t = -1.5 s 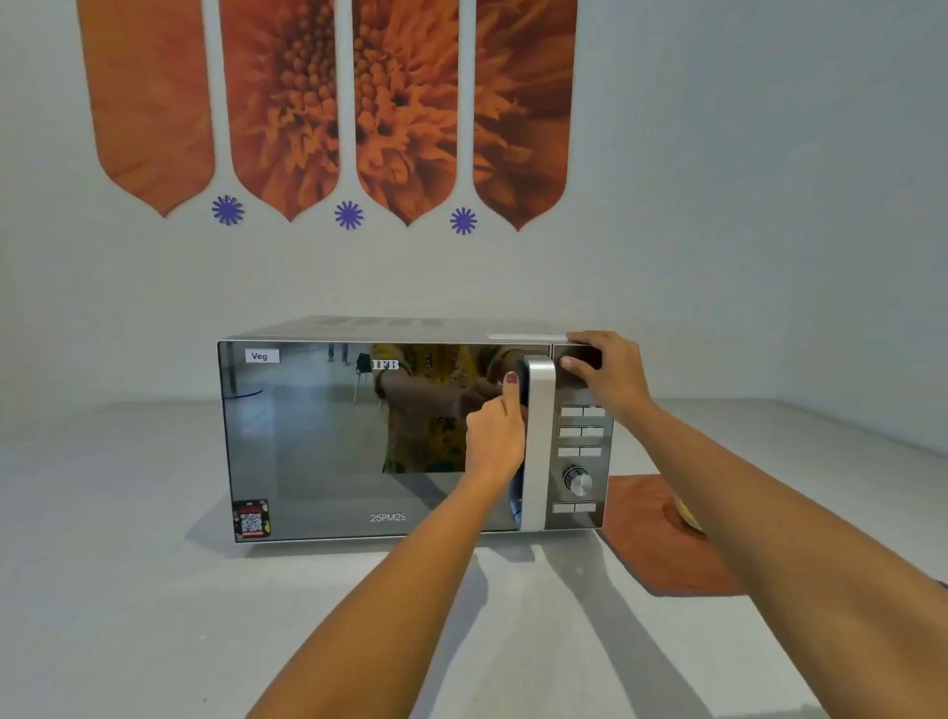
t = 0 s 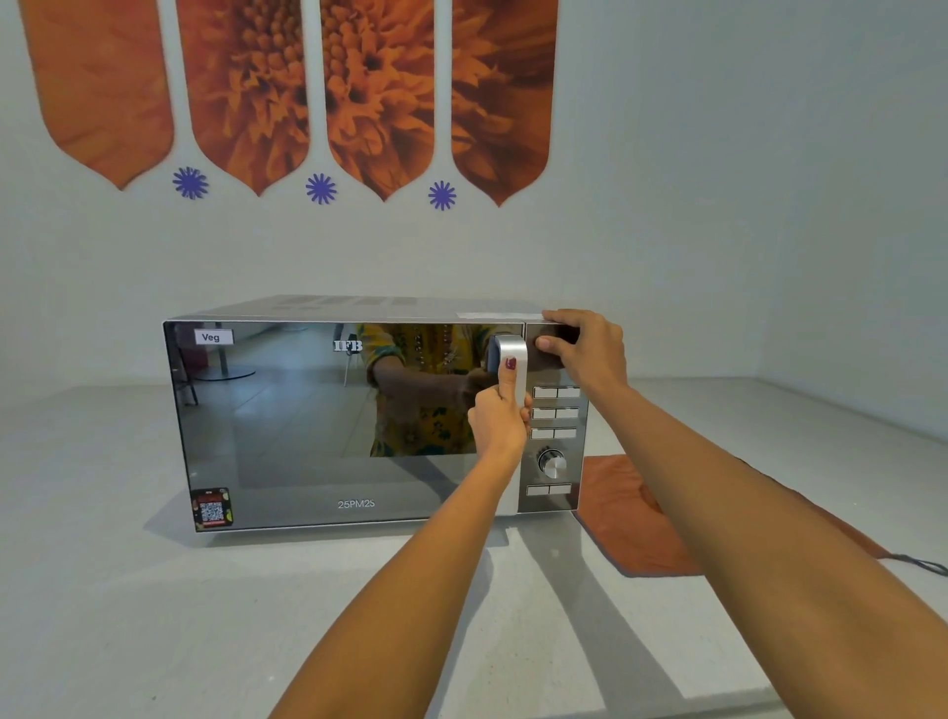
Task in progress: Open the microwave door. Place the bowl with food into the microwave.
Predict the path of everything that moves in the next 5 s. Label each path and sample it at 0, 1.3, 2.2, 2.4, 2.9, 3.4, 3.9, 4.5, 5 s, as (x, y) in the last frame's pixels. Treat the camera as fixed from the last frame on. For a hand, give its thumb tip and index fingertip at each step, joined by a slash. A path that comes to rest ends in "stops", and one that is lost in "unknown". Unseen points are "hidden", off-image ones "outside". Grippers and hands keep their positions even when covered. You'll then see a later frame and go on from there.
mirrored microwave door: (350, 424) (300, 486) outside outside outside outside outside outside outside
left hand: (509, 361)/(530, 398) (451, 433)/(499, 506) outside outside outside outside outside (312, 462)/(321, 436) (585, 475)/(581, 454)
right hand: (539, 340)/(549, 312) (523, 377)/(506, 340) (172, 465)/(121, 412) (21, 504)/outside outside outside outside (438, 431)/(427, 400) (697, 459)/(687, 434)

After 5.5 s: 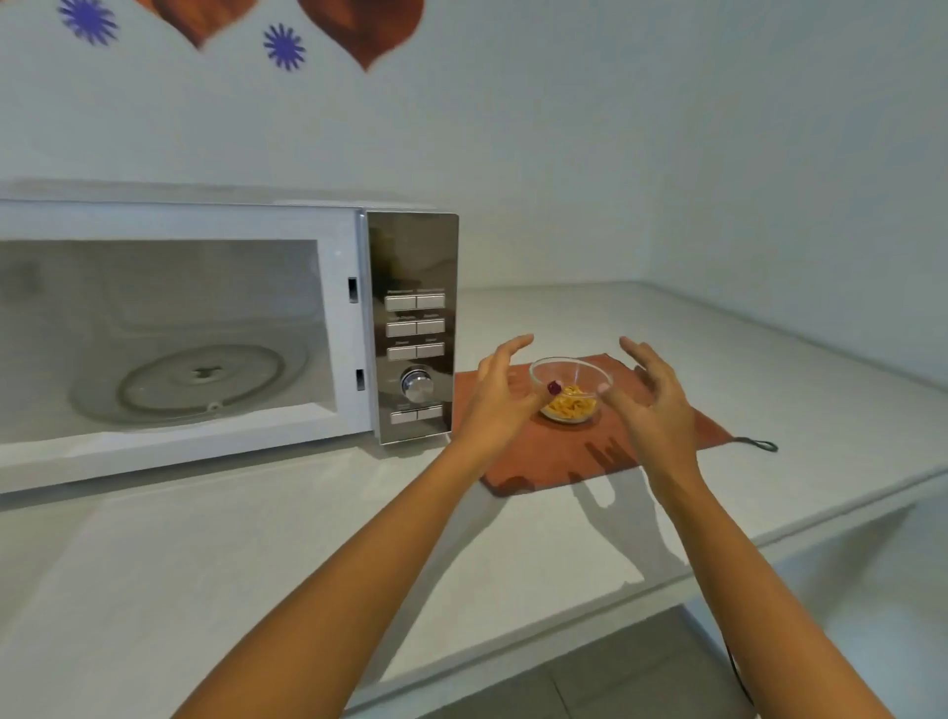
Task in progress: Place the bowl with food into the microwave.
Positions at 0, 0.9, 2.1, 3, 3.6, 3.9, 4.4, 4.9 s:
glass bowl with yellow food: (569, 391) (569, 387) (497, 408) (157, 365) (171, 329) (176, 338) (177, 342) (181, 345)
left hand: (561, 381)/(537, 333) (572, 412)/(537, 364) (508, 440)/(471, 367) (181, 390)/(146, 339) (183, 355)/(166, 313) (188, 357)/(171, 318) (190, 363)/(168, 326) (143, 356)/(143, 339)
right hand: (601, 383)/(623, 337) (571, 411)/(582, 367) (500, 453)/(538, 365) (179, 391)/(242, 325) (181, 352)/(207, 315) (190, 358)/(223, 318) (189, 360)/(228, 319) (244, 294)/(235, 322)

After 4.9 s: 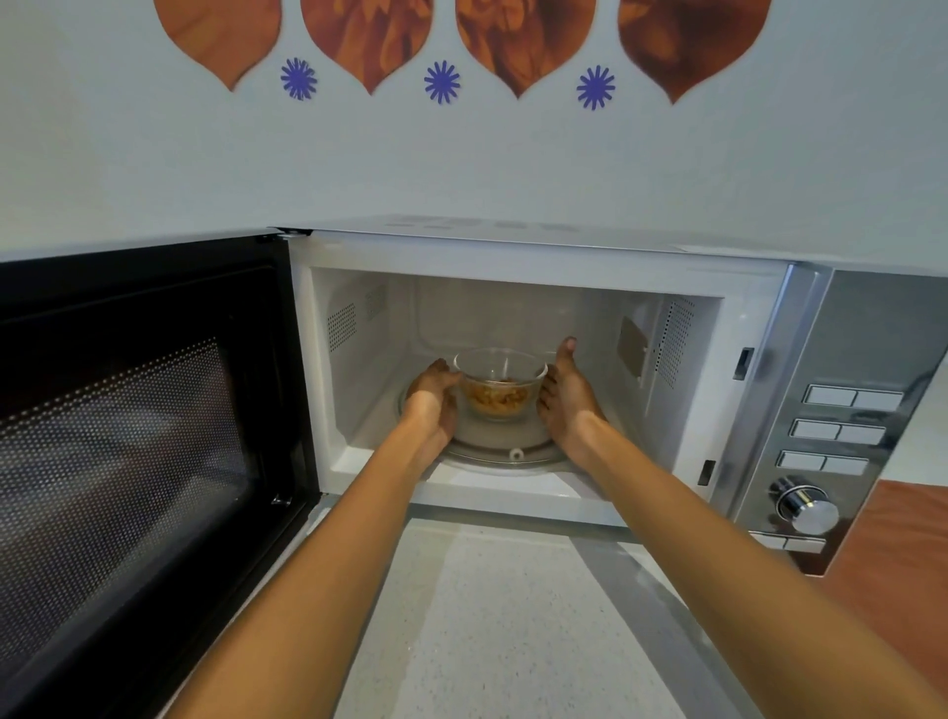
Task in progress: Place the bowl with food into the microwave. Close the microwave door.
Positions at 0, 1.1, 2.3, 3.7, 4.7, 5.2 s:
mirrored microwave door: (136, 474) (136, 474) (136, 474) (181, 482) (443, 444) (476, 408)
left hand: (462, 386)/(457, 367) (429, 348)/(460, 361) (430, 404)/(470, 382) unknown
right hand: (562, 339)/(532, 362) (570, 344)/(538, 366) (592, 388)/(575, 376) unknown

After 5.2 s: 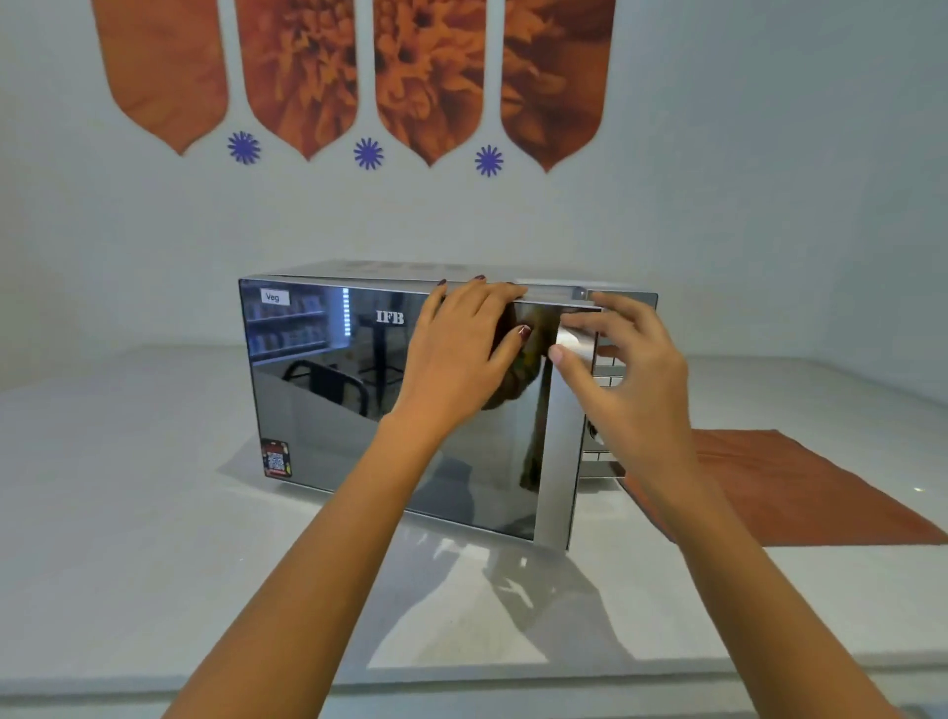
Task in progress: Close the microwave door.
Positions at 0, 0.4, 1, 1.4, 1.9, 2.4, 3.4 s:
mirrored microwave door: (407, 403) (403, 391) (405, 386) stops
left hand: (520, 324)/(518, 286) (525, 316)/(521, 279) (522, 312)/(519, 277) (512, 311)/(517, 272) (506, 314)/(516, 275) (504, 311)/(516, 272) (492, 358)/(480, 300)
right hand: (556, 346)/(568, 318) (554, 338)/(567, 309) (559, 327)/(568, 301) (544, 348)/(568, 303) (546, 349)/(572, 301) (547, 349)/(571, 301) (551, 351)/(580, 299)

